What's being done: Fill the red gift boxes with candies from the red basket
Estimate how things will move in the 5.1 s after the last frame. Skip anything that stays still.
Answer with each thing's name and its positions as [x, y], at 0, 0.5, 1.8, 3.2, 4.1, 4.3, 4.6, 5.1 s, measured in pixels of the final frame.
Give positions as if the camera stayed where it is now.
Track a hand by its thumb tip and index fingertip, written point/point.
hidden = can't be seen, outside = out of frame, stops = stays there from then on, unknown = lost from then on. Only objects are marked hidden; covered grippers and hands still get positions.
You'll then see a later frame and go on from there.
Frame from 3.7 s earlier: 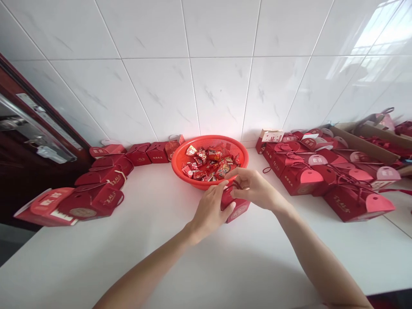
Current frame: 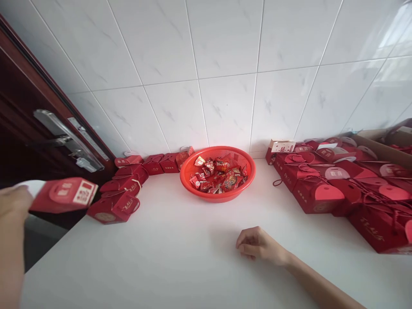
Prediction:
red gift box with white interior and cream label: hidden [195, 221] [212, 230] [217, 234] [220, 226] stops
right hand: [239, 253]/[241, 253] [242, 236]/[241, 237] [220, 244]/[220, 247] [230, 244]/[237, 213] [233, 183]/[232, 182] [223, 175]/[222, 177] [221, 171]/[221, 173] [220, 171]/[223, 172]

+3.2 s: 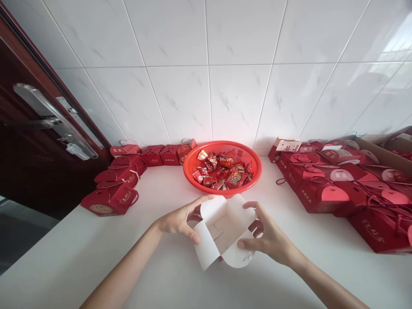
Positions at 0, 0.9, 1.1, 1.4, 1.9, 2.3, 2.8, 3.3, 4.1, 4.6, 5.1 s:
red gift box with white interior and cream label: [224, 232] [227, 223] stops
handful of red wrapped candies: hidden hidden hidden hidden [226, 165] [229, 169] [227, 164] [232, 164] [236, 164] stops
left hand: [200, 245]/[214, 197] [201, 176]/[207, 172] [202, 184]/[213, 176] [213, 178]/[212, 180] [220, 168]/[225, 166] [205, 188]/[213, 184] [223, 162]/[219, 163] [214, 164]/[215, 164] [213, 169]/[212, 174] [208, 187]/[207, 182] [217, 172]/[217, 171]
right hand: [238, 242]/[243, 210] [243, 180]/[241, 179] [232, 172]/[230, 173] [228, 167]/[227, 169] [226, 167]/[228, 167] [231, 167]/[233, 170] [226, 166]/[230, 168] [229, 163]/[233, 166] [231, 161]/[238, 166] [231, 161]/[240, 166] unknown

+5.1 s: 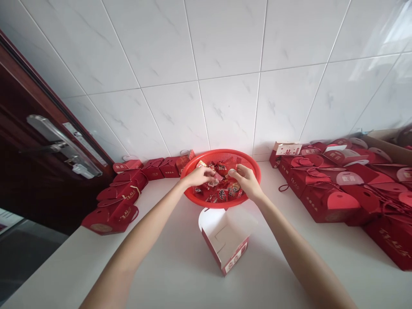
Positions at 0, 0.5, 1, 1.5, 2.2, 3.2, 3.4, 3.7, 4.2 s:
handful of red wrapped candies: [233, 172] [235, 170] [242, 165] [245, 166] stops
left hand: [215, 182]/[216, 181] [230, 168]/[227, 168] [213, 161]/[215, 158] [213, 186]/[210, 183] [236, 189]/[237, 183] [240, 197]/[244, 188] [241, 192]/[240, 186] [229, 177]/[226, 175] [226, 162]/[221, 164]

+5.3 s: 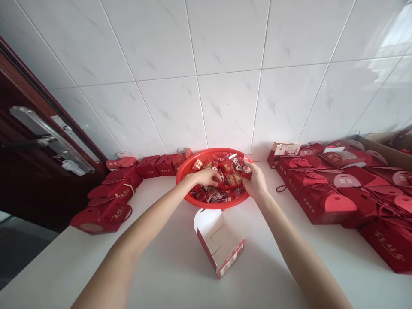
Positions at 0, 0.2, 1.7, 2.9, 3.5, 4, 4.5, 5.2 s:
handful of red wrapped candies: [242, 165] [241, 166] [240, 165] [237, 166] [233, 167] [229, 181] [227, 185] [232, 181]
red candy packet with black label: hidden [218, 179] [222, 160] [222, 168] [218, 177] [215, 204] [217, 237] [219, 241]
dark red candy packet with white lettering: [234, 159] [234, 159] [235, 159] [232, 160] [222, 165] [214, 188] [211, 193] [219, 206]
left hand: [214, 187]/[218, 186] [219, 181]/[214, 183] [225, 167]/[222, 152] [225, 158]/[224, 162] [217, 178]/[214, 172] [213, 203]/[218, 199] [211, 224]/[224, 232] [216, 198]/[219, 200]
right hand: [242, 161]/[243, 162] [243, 161]/[243, 162] [238, 164]/[240, 162] [234, 167]/[236, 162] [230, 173]/[230, 164] [227, 191]/[229, 187] [226, 196]/[225, 191] [226, 189]/[229, 188]

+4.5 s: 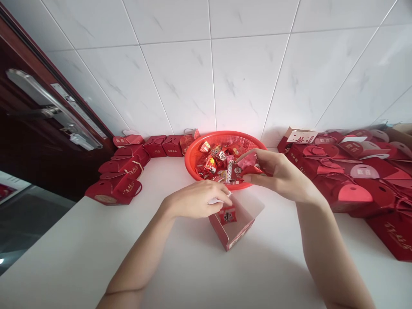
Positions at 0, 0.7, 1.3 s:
dark red candy packet with white lettering: [230, 171] [234, 185] [224, 221]
left hand: [221, 203]/[233, 211] [229, 179]/[231, 180] [241, 189]/[244, 185]
right hand: [242, 176]/[240, 172] [243, 169]/[245, 169] [230, 167]/[243, 166]

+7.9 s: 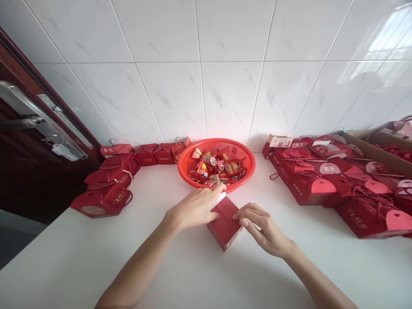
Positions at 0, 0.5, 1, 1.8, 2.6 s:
left hand: [213, 214]/[218, 202] [221, 211]/[219, 210] [224, 204]/[216, 215] [223, 220]/[219, 214] [224, 222]/[218, 214]
right hand: [243, 221]/[235, 226] [241, 225]/[237, 230] [238, 214]/[237, 208] [234, 216]/[232, 211] [235, 217]/[231, 210]

